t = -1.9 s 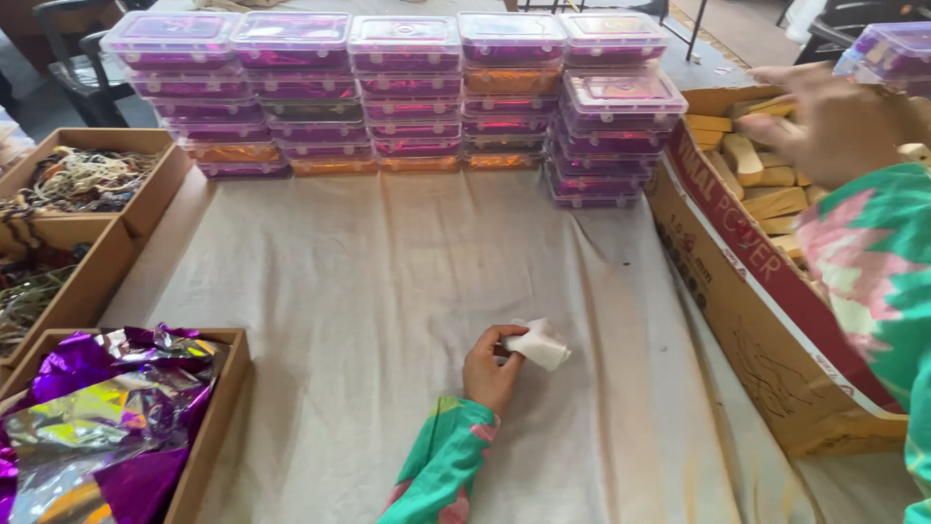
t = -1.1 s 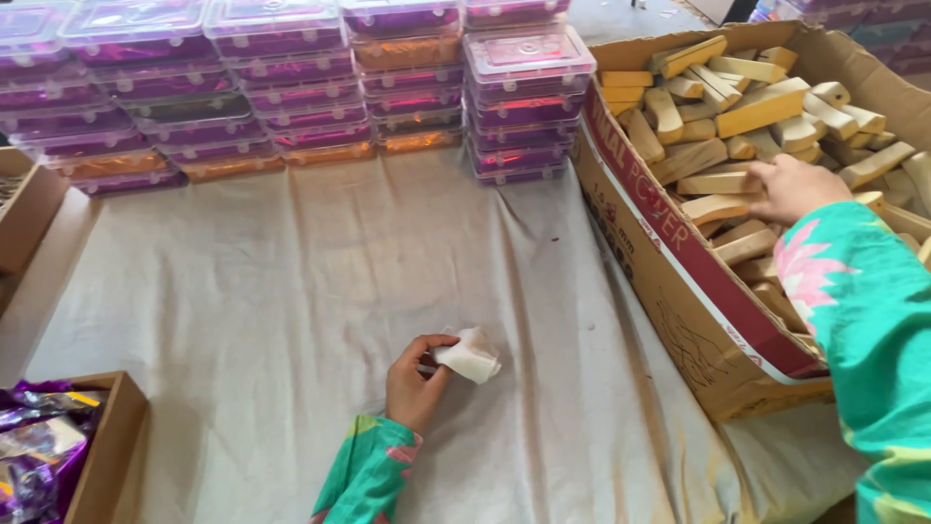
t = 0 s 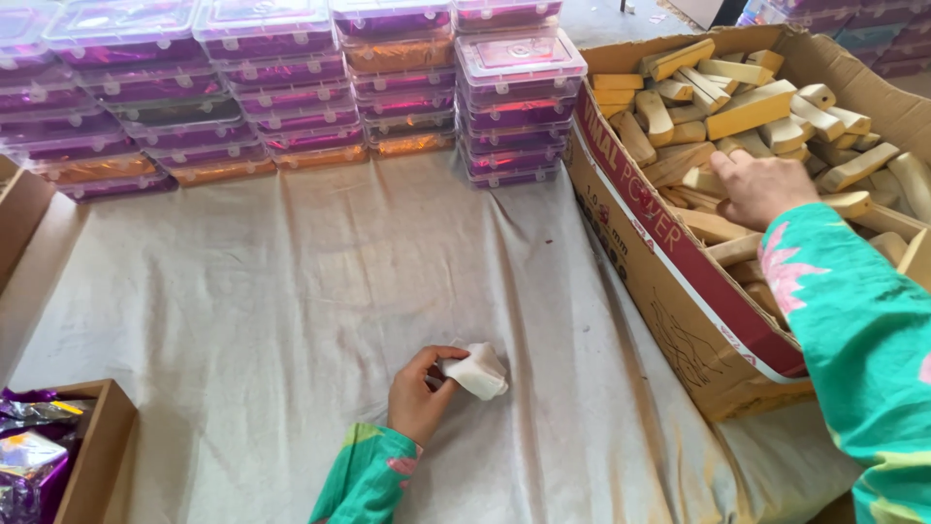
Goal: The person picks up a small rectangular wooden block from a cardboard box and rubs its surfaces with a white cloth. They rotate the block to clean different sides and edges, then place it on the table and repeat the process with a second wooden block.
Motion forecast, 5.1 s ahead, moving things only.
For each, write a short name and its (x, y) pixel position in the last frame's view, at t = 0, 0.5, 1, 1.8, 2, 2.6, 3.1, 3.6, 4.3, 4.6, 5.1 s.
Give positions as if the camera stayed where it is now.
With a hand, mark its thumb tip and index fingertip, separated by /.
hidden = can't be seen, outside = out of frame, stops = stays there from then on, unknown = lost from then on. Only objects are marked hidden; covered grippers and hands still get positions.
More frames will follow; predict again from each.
white folded cloth: (477, 373) (479, 374) (477, 371) (372, 343) (373, 344) (454, 337) (512, 302) (448, 349) (455, 341) (434, 366) (442, 356)
grooved wooden block: hidden hidden (737, 123) (382, 447) (354, 472) (354, 472) (395, 414) (423, 424) (436, 409) (431, 416) (425, 411)
smooth yellowish wooden block: hidden (694, 206) (734, 159) (479, 401) (444, 376) (449, 351) (454, 332) stops
left hand: (455, 380)/(461, 356) (459, 382)/(464, 358) (456, 380)/(463, 356) (357, 354)/(348, 338) (357, 353)/(348, 337) (427, 364)/(399, 312) (423, 385)/(411, 336) (453, 381)/(433, 358) (453, 384)/(439, 357) (453, 377)/(409, 323) (449, 381)/(420, 318)
right hand: (720, 207)/(722, 167) (710, 215)/(680, 194) (752, 175)/(731, 140) (487, 416)/(426, 380) (432, 400)/(405, 332) (460, 330)/(462, 299) (522, 287)/(530, 280) (451, 355)/(441, 323) (473, 339)/(457, 330) (452, 384)/(434, 376) (453, 369)/(432, 355)

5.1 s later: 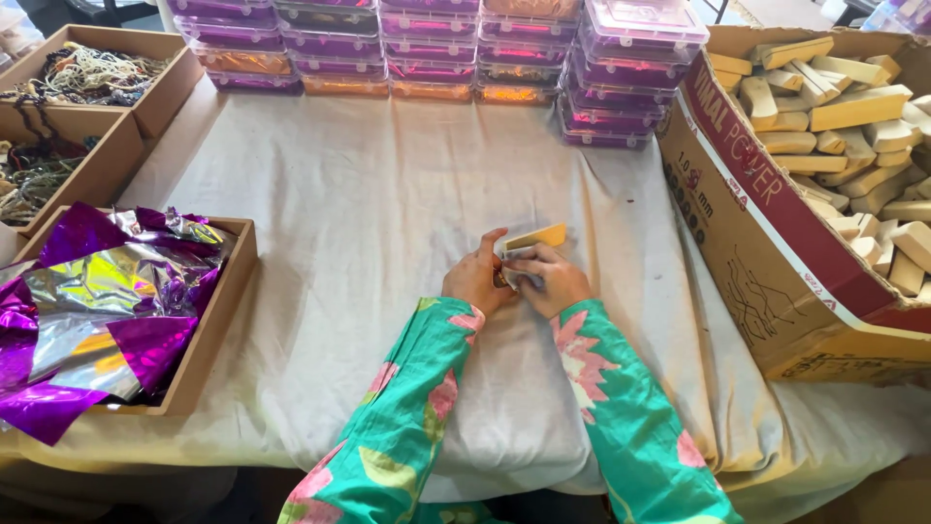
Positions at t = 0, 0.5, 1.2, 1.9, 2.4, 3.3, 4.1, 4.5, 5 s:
white folded cloth: (515, 266) (517, 274) (542, 261) (548, 260) (551, 260) (548, 261) (517, 266) (547, 247) (544, 247)
grooved wooden block: (516, 277) (520, 277) (521, 271) (525, 269) (527, 270) (526, 271) (517, 273) (517, 252) (525, 253)
left hand: (516, 291)/(500, 230) (510, 289)/(501, 232) (517, 287)/(502, 230) (516, 291)/(504, 237) (515, 292)/(502, 265) (517, 290)/(497, 269) (509, 281)/(500, 269) (494, 269)/(497, 241) (511, 276)/(504, 248)
right hand: (522, 280)/(507, 263) (510, 290)/(511, 275) (540, 274)/(529, 245) (551, 271)/(537, 256) (558, 269)/(546, 261) (555, 270)/(544, 258) (528, 281)/(511, 262) (550, 259)/(538, 238) (552, 260)/(538, 240)

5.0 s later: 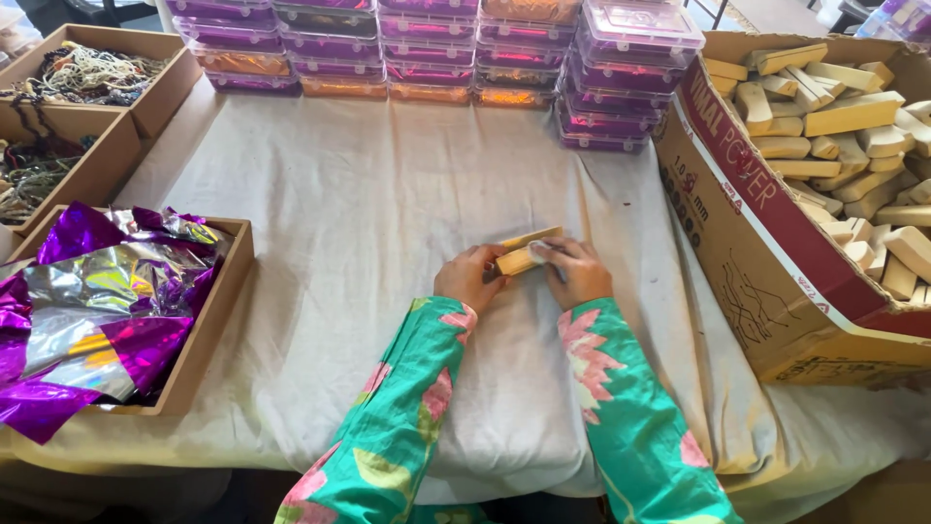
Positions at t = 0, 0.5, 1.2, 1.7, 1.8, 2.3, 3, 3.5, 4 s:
white folded cloth: (541, 252) (547, 252) (521, 269) (525, 272) (504, 269) (523, 261) (525, 260) (528, 262) (509, 268)
left hand: (508, 280)/(502, 252) (508, 279)/(500, 256) (505, 281)/(488, 233) stops
right hand: (549, 265)/(536, 245) (548, 270)/(537, 242) (524, 280)/(511, 253) (526, 282)/(517, 252) (508, 290)/(495, 266) (524, 281)/(515, 248) (527, 273)/(519, 245) (526, 273)/(519, 246) (515, 281)/(501, 255)

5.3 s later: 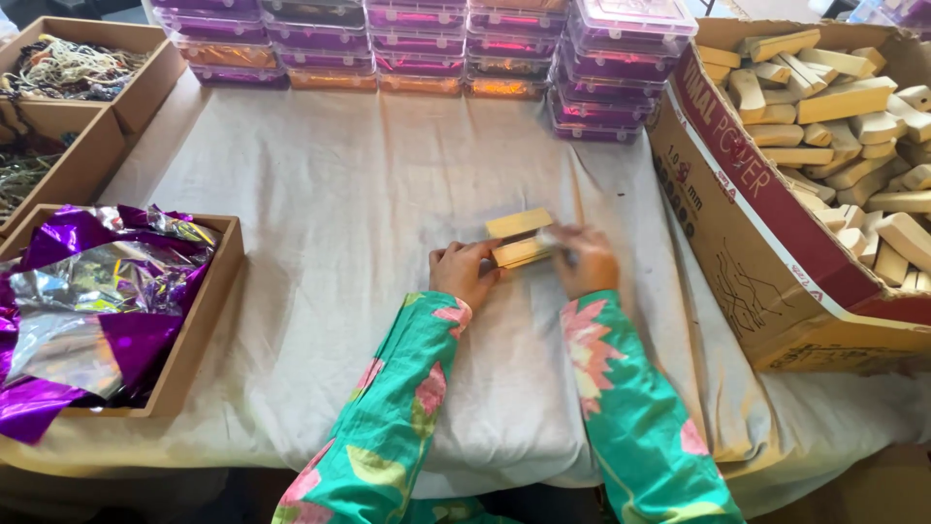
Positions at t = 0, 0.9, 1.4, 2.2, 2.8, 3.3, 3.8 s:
white folded cloth: (550, 240) (546, 242) (541, 241) (517, 252) (513, 257) (534, 246) (540, 243)
left hand: (503, 273)/(499, 241) (506, 273)/(501, 244) (501, 272)/(500, 243) (503, 281)/(499, 255) (511, 278)/(498, 261) (515, 280)/(502, 252) (507, 279)/(502, 236)
right hand: (559, 251)/(551, 227) (557, 256)/(543, 236) (553, 255)/(539, 237) (531, 267)/(514, 249) (523, 268)/(512, 255) (547, 251)/(535, 241) (553, 256)/(542, 241)

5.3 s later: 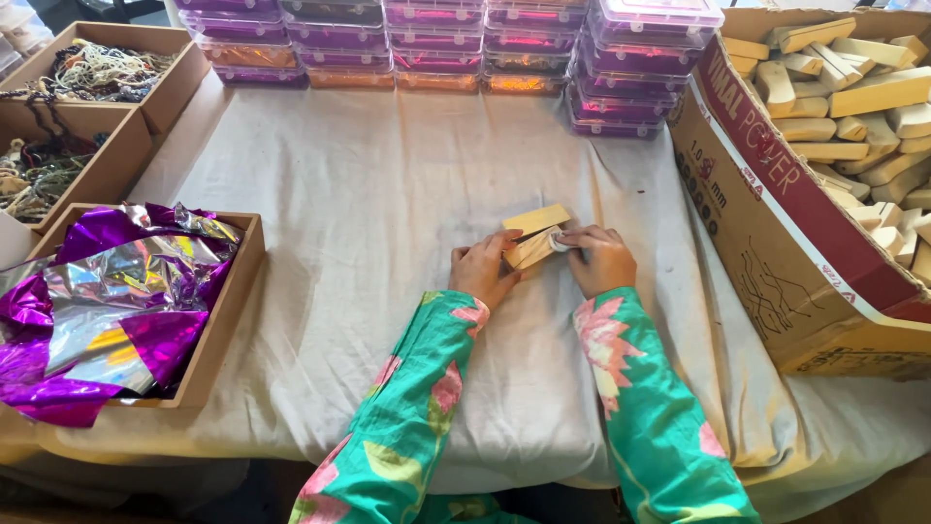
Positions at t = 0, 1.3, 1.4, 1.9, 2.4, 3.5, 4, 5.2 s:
white folded cloth: (559, 240) (521, 256) (541, 250) (549, 240) (542, 239) (556, 238) (568, 229) (528, 254)
left hand: (521, 277)/(517, 233) (517, 278)/(517, 229) (521, 277)/(516, 228) (520, 277)/(512, 227) (520, 276)/(512, 227) (524, 275)/(508, 223) (513, 275)/(511, 219) (527, 273)/(511, 252)
right hand: (573, 249)/(562, 238) (532, 270)/(519, 260) (552, 259)/(540, 247) (565, 252)/(549, 236) (560, 252)/(538, 233) (572, 252)/(556, 236) (584, 247)/(567, 222) (542, 265)/(525, 250)

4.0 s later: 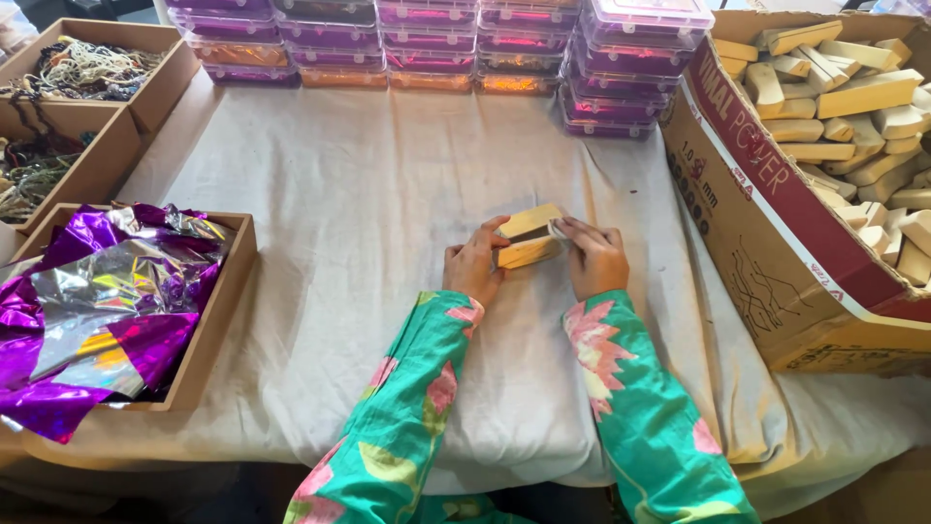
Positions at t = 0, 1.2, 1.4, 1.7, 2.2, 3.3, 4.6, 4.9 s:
white folded cloth: (560, 229) (521, 252) (537, 246) (537, 257) (552, 249) (566, 243) (573, 234) (570, 244)
grooved wooden block: (528, 252) (527, 255) (529, 258) (525, 268) (530, 265) (534, 264) (554, 258) (553, 251)
left hand: (506, 274)/(503, 218) (519, 272)/(503, 251) (522, 279)/(503, 238) (513, 289)/(505, 241) (515, 288)/(502, 235) (515, 285)/(502, 228) (550, 306)/(541, 227) (549, 299)/(537, 223)
right hand: (576, 246)/(559, 221) (534, 264)/(517, 249) (552, 253)/(538, 239) (544, 264)/(531, 253) (562, 254)/(550, 241) (569, 249)/(571, 234) (569, 229)/(558, 227) (593, 223)/(541, 222)

